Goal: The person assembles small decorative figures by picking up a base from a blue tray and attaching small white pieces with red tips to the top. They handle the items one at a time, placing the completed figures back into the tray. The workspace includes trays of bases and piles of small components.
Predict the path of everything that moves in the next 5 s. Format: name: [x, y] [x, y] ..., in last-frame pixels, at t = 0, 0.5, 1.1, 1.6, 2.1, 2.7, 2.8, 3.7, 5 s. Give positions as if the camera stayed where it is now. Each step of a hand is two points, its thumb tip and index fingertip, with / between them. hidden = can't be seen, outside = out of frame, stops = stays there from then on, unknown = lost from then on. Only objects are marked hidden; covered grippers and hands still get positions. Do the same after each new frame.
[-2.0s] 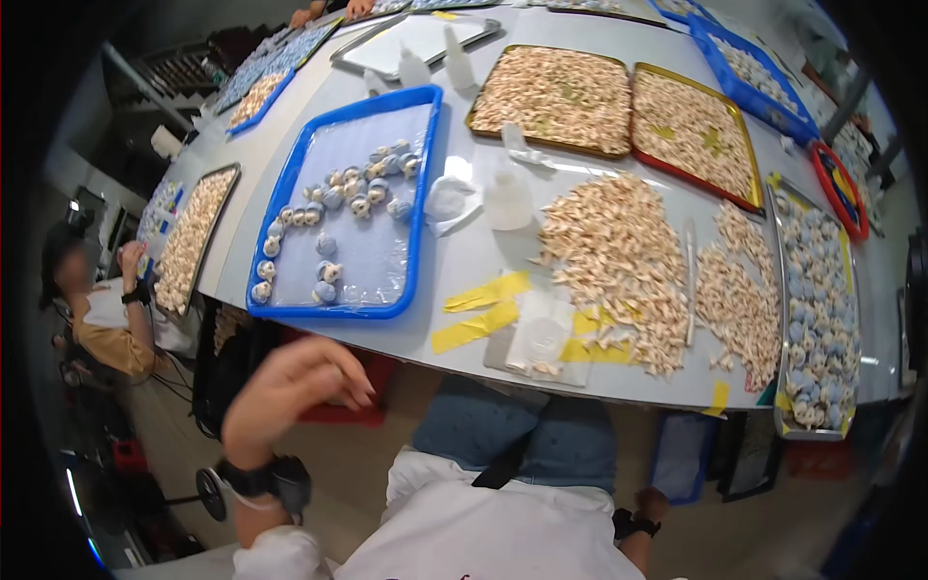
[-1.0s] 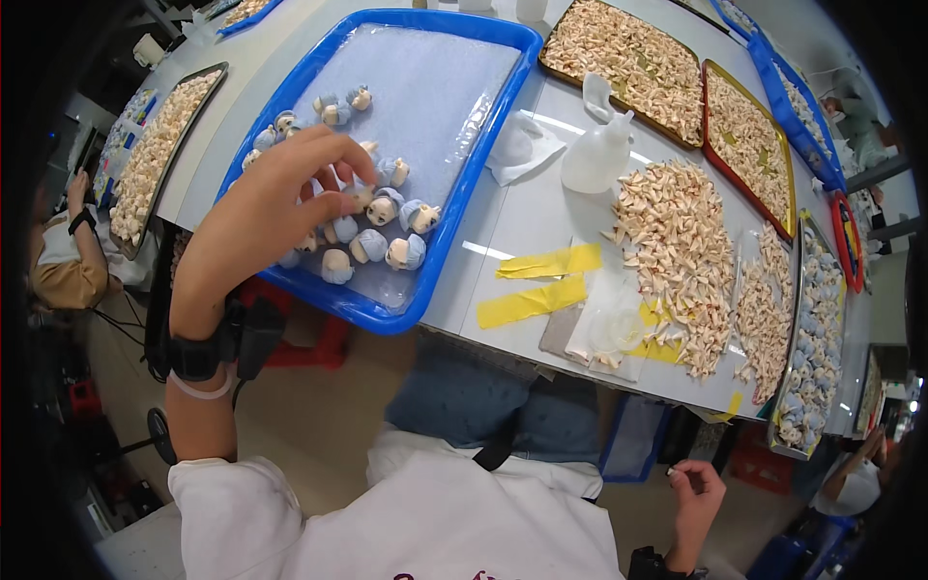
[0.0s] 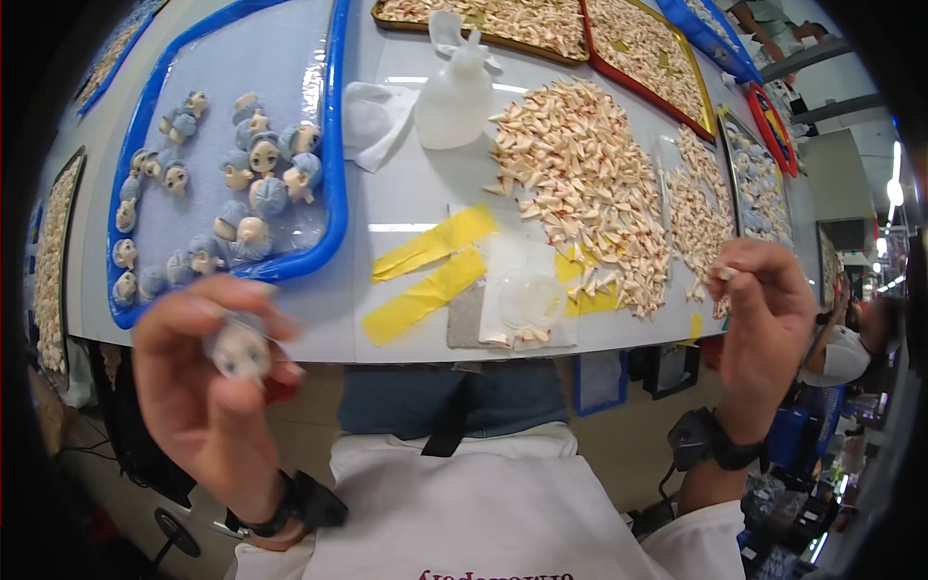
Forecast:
blue-haired doll head: [239, 348] [418, 372] [458, 394] [464, 391] [474, 416] [498, 430] [497, 431] [390, 356] [489, 404]
red-tipped white ear piece: [725, 273] [597, 295] [553, 297] [600, 371] [546, 424] [525, 426] [523, 427] [417, 370] hidden
left hand: [250, 392]/[216, 309] [429, 422]/[413, 309] [468, 441]/[445, 352] [482, 468]/[471, 356] [502, 498]/[461, 385] [508, 480]/[482, 396] [505, 482]/[480, 400] [414, 405]/[353, 324] [510, 457]/[489, 376]
right hand: [733, 274]/[739, 260] [602, 307]/[624, 290] [586, 310]/[589, 300] [605, 386]/[625, 362] [538, 445]/[577, 419] [520, 427]/[548, 422] [523, 426]/[546, 428] [697, 247]/[693, 231] [517, 422]/[547, 408]

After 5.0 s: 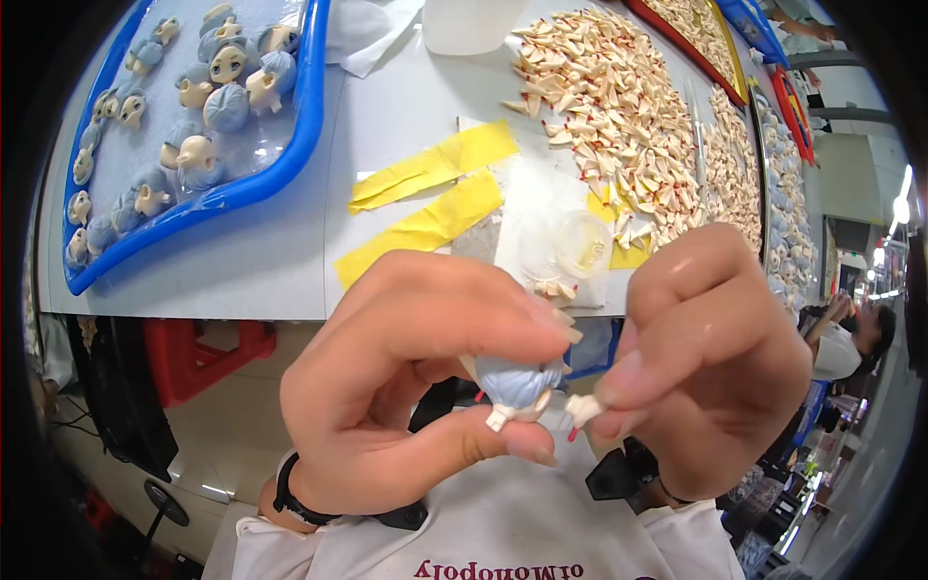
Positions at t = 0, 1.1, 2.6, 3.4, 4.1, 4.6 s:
blue plastic tray: [196, 109] [210, 36] [194, 126] stops
blue-haired doll head: [518, 383] [810, 257] hidden hidden hidden hidden
blue-haired doll head: hidden hidden hidden [82, 245] [380, 392] [412, 347]
left hand: [541, 455]/[521, 343] [176, 164]/[174, 98] [218, 167]/[205, 103] [44, 304]/[78, 203] [408, 468]/[337, 317] [473, 421]/[413, 313]
right hand: [557, 409]/[611, 395] [807, 258]/[814, 238] [738, 226]/[746, 217] [769, 211]/[767, 202] [809, 275]/[803, 262] [654, 250]/[663, 221]

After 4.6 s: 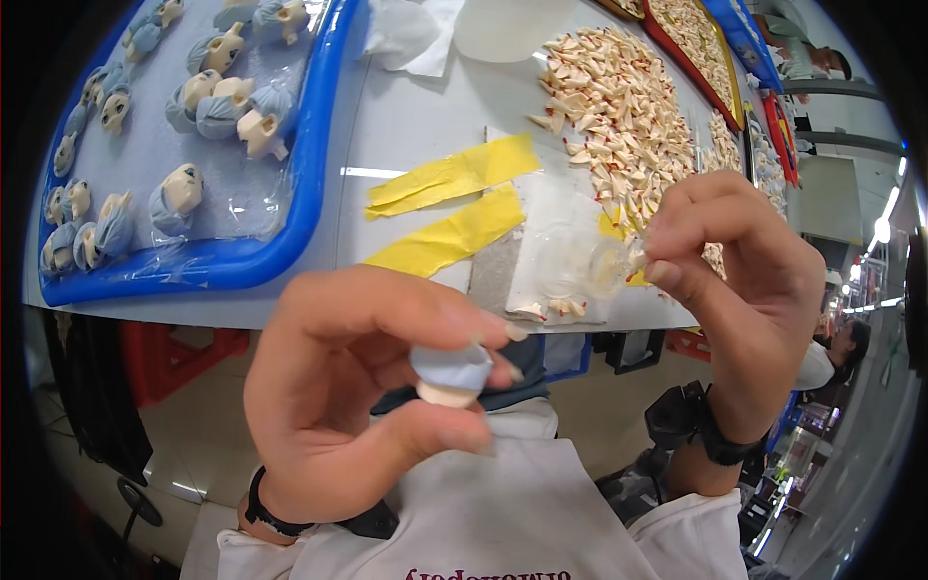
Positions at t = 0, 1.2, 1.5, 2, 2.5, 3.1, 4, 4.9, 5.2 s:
blue-haired doll head: [451, 371] [551, 445] [560, 433] [485, 386] [478, 374] [475, 415] [506, 398] [537, 406] [733, 318]
red-tipped white ear piece: [637, 252] [598, 478] [571, 463] [479, 417] [476, 395] [473, 402] [468, 411] [500, 413] hidden
red-tipped white ear piece: hidden hidden hidden hidden hidden [751, 258] [611, 272] [559, 405] hidden
left hand: [518, 445]/[446, 334] [554, 470]/[560, 414] [563, 459]/[571, 414] [541, 443]/[479, 349] [534, 425]/[483, 331] [515, 469]/[483, 407] [522, 448]/[516, 361] [566, 460]/[515, 350] [560, 430]/[577, 395]
right hand: [663, 273]/[677, 248] [582, 493]/[642, 456] [589, 421]/[616, 448] [703, 200]/[707, 169] [708, 169]/[702, 142] [758, 260]/[758, 235] [631, 285]/[644, 275] [557, 433]/[599, 403] [589, 454]/[620, 334]

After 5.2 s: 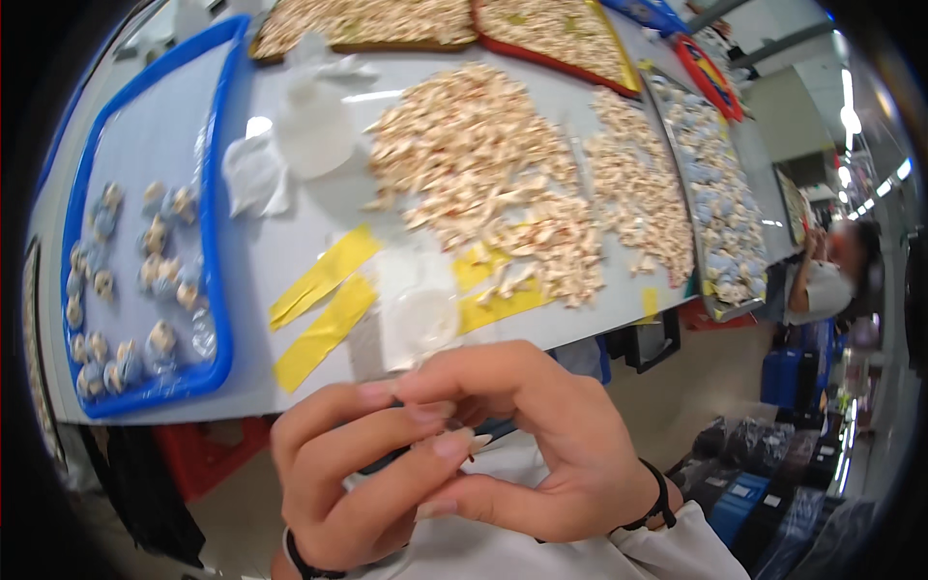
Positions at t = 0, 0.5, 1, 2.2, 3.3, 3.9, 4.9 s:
blue-haired doll head: [654, 306] [763, 219] hidden hidden hidden hidden hidden
blue-haired doll head: hidden hidden hidden [299, 428] [339, 422] [397, 463] [237, 431]
red-tipped white ear piece: hidden hidden hidden hidden [457, 322] [423, 475] [242, 451]
left hand: [446, 470]/[415, 441] [93, 357]/[77, 319] [137, 342]/[126, 285] [305, 478]/[286, 415] [384, 492]/[331, 379] [421, 509]/[384, 427] [283, 504]/[209, 396]
right hand: [454, 491]/[445, 381] [760, 226]/[762, 201] [669, 206]/[670, 192] [657, 323]/[650, 304] [506, 307]/[481, 285] [433, 450]/[437, 456] [539, 181]/[509, 151]

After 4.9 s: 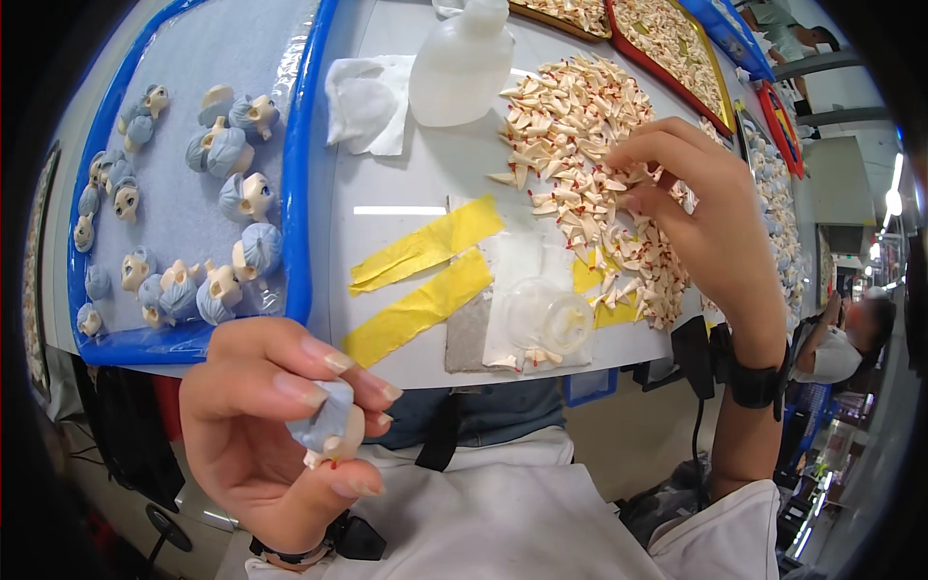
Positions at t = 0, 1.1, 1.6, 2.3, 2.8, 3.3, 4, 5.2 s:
blue-haired doll head: [328, 422] [408, 455] [435, 448] [488, 448] [492, 457] [790, 277] hidden hidden
red-tipped white ear piece: [334, 448] [369, 450] [398, 438] [449, 446] [453, 464] hidden hidden hidden
red-tipped white ear piece: hidden [740, 288] [602, 309] [562, 448] [525, 459] hidden hidden hidden
left hand: [391, 515]/[283, 370] [458, 533]/[390, 407] [486, 531]/[428, 401] [535, 525]/[468, 399] [526, 516]/[476, 415] [475, 470]/[391, 403] [277, 260]/[281, 196] [372, 488]/[323, 381]
right hand: [649, 201]/[632, 165] [730, 304]/[758, 279] [620, 321]/[641, 314] [558, 450]/[597, 433] [536, 471]/[571, 439] [786, 274]/[791, 251] [739, 283]/[740, 265] [749, 353]/[745, 328]

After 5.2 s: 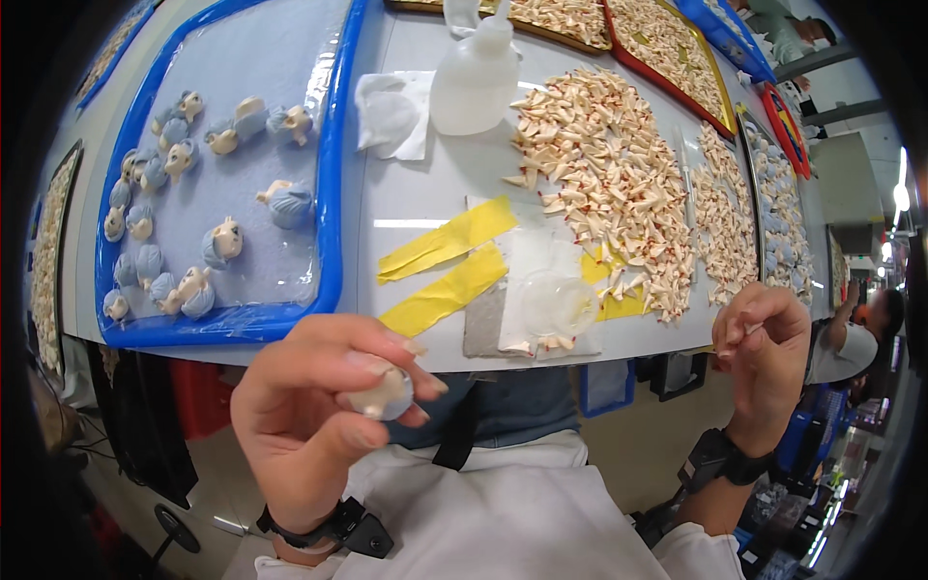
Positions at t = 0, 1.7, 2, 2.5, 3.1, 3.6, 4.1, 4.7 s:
blue-haired doll head: [378, 391] [542, 438] [537, 449] [489, 422] [464, 411] [465, 419] [481, 427] [518, 423]
red-tipped white ear piece: hidden [565, 477] [558, 465] [518, 433] [479, 426] [433, 423] [449, 416] [485, 419]
red-tipped white ear piece: hidden hidden hidden hidden hidden [683, 330] [596, 301] [552, 424]
left hand: [392, 448]/[353, 350] [542, 471]/[539, 403] [539, 481]/[533, 420] [525, 468]/[486, 391] [528, 468]/[460, 375] [520, 477]/[470, 406] [523, 499]/[493, 406] [556, 486]/[501, 368]
right hand: [753, 338]/[749, 317] [554, 478]/[606, 449] [562, 449]/[596, 443] [688, 270]/[698, 241] [694, 213]/[697, 201] [677, 341]/[696, 314] [623, 307]/[626, 297] [567, 425]/[593, 411]

